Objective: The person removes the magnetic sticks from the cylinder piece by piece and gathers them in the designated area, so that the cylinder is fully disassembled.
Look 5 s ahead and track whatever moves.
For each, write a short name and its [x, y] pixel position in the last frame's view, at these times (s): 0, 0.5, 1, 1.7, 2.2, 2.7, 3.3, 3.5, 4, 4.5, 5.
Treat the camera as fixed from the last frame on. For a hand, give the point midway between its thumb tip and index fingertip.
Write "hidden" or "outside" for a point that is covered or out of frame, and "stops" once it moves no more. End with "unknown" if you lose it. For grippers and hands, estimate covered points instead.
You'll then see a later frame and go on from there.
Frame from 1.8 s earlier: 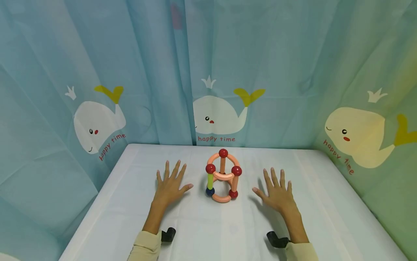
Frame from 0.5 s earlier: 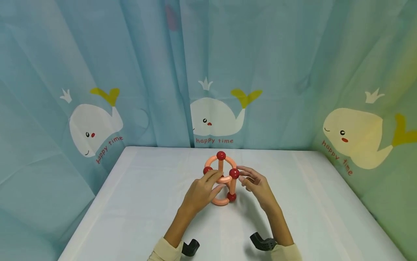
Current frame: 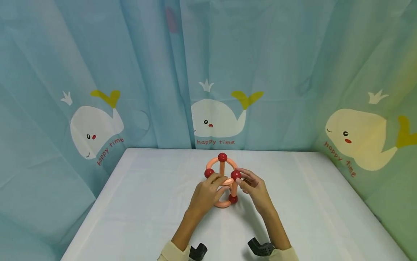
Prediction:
curved peach magnetic stick: [222, 182] [223, 183] [223, 185] [219, 187] [215, 185] [215, 185] [215, 185] [216, 186] [224, 187] [232, 188] [234, 188]
red magnetic ball: [209, 173] [209, 173] [209, 173] [209, 173] [212, 172] [211, 173] [209, 174] [210, 175] [216, 178] [224, 181] [226, 181]
lime green magnetic stick: [210, 187] [210, 187] [210, 187] [210, 187] [210, 187] [210, 187] [210, 187] [209, 188] [216, 191] [224, 194] [225, 194]
left hand: [236, 184] [236, 183] [239, 187] [232, 190] [223, 173] [222, 174] [221, 175] [221, 176] [226, 179] [232, 183] [233, 183]
right hand: [245, 175] [245, 175] [246, 174] [245, 176] [245, 174] [243, 182] [238, 198] [238, 197] [242, 190] [243, 185] [246, 182]

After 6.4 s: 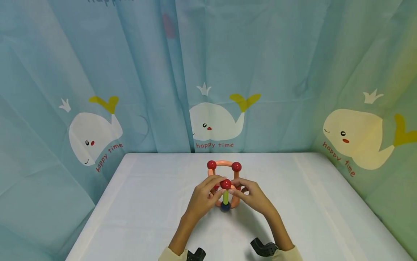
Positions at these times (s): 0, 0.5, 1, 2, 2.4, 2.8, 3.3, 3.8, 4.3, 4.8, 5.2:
curved peach magnetic stick: [235, 191] [235, 191] [237, 192] [251, 195] [258, 199] [258, 197] [257, 195] [257, 195] [257, 195] [257, 195] hidden
right hand: [237, 189] [238, 189] [239, 189] [252, 187] [262, 191] [263, 192] [263, 189] [257, 183] [245, 192] [244, 189] [245, 187]

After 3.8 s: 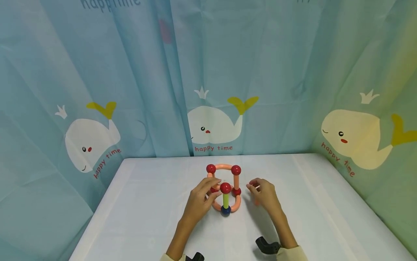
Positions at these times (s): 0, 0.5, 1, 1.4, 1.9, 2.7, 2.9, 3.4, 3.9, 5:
left hand: [229, 188] [228, 188] [228, 188] [227, 189] [226, 188] [225, 189] [224, 190] [225, 192] [226, 194] [238, 198]
right hand: [257, 186] [245, 194] [244, 192] [245, 190] [233, 187] [231, 188] [232, 187] [232, 188] stops

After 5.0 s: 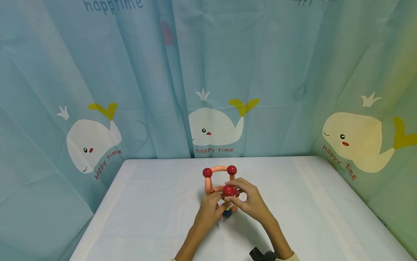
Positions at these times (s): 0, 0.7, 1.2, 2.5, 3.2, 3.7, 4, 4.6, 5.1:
red magnetic ball: [229, 191] [229, 190] [230, 187] [246, 163] [236, 160] stops
left hand: [239, 200] [239, 200] [239, 201] [238, 201] [238, 201] [238, 202] [238, 201] [239, 205] [238, 213]
right hand: [235, 192] [235, 191] [237, 188] [254, 163] [244, 161] [245, 162] [245, 162] [251, 160] [265, 154]

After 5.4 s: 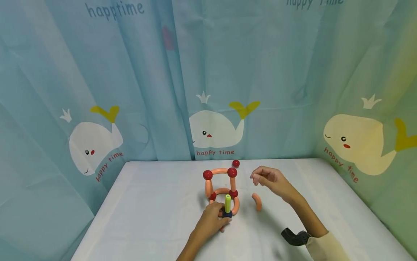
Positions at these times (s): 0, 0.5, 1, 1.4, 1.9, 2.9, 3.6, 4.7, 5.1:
lime green magnetic stick: [228, 204] [228, 204] [229, 205] [231, 204] [234, 204] [236, 205] [238, 204] [260, 190] [283, 192]
right hand: [261, 178] [230, 199] [234, 207] [236, 207] [238, 207] [238, 210] [240, 208] [267, 188] [290, 190]

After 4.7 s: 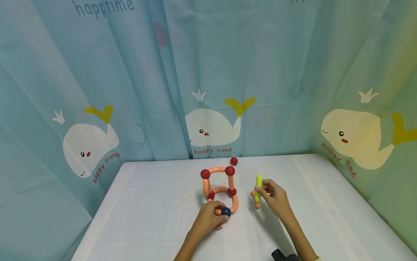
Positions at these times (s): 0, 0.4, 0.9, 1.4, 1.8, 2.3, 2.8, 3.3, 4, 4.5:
lime green magnetic stick: [258, 188] [281, 190] [294, 199] [293, 201] [292, 200] stops
left hand: [235, 213] [235, 213] [235, 214] [235, 214] [235, 214] [235, 214] [235, 214] [240, 210] [214, 183] [203, 180]
right hand: [265, 186] [288, 187] [303, 196] [301, 200] [300, 199] [300, 198] [303, 195] [280, 184] [240, 200] [234, 211]

